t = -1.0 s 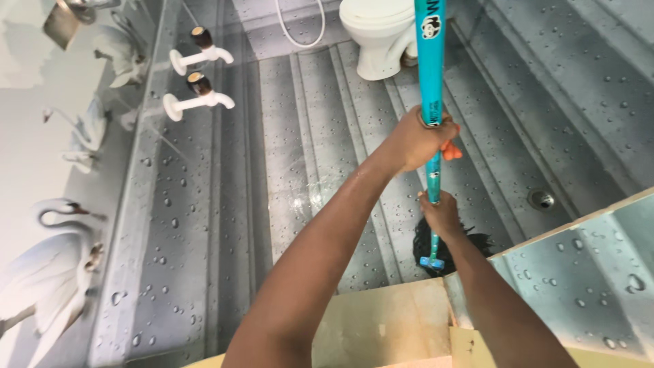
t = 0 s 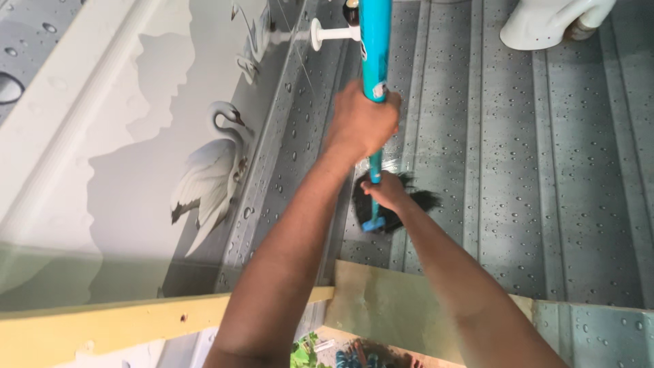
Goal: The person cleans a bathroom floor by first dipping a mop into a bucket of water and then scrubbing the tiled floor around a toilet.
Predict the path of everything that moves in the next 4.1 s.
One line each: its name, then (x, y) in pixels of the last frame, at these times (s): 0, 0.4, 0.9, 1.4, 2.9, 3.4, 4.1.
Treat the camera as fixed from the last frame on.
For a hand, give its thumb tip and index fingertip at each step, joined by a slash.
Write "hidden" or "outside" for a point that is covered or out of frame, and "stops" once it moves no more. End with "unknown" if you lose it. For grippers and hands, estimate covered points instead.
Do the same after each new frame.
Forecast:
teal-handled mop with black strings: (375, 155) (398, 166) (488, 205) (485, 260) outside outside outside
left hand: (392, 96)/(387, 115) (419, 104)/(416, 129) (499, 177)/(501, 191) (521, 258)/(502, 277) outside outside outside
right hand: (366, 184)/(370, 187) (381, 201)/(391, 212) (498, 233)/(502, 237) (468, 250)/(478, 264) outside (377, 357)/(382, 355) outside

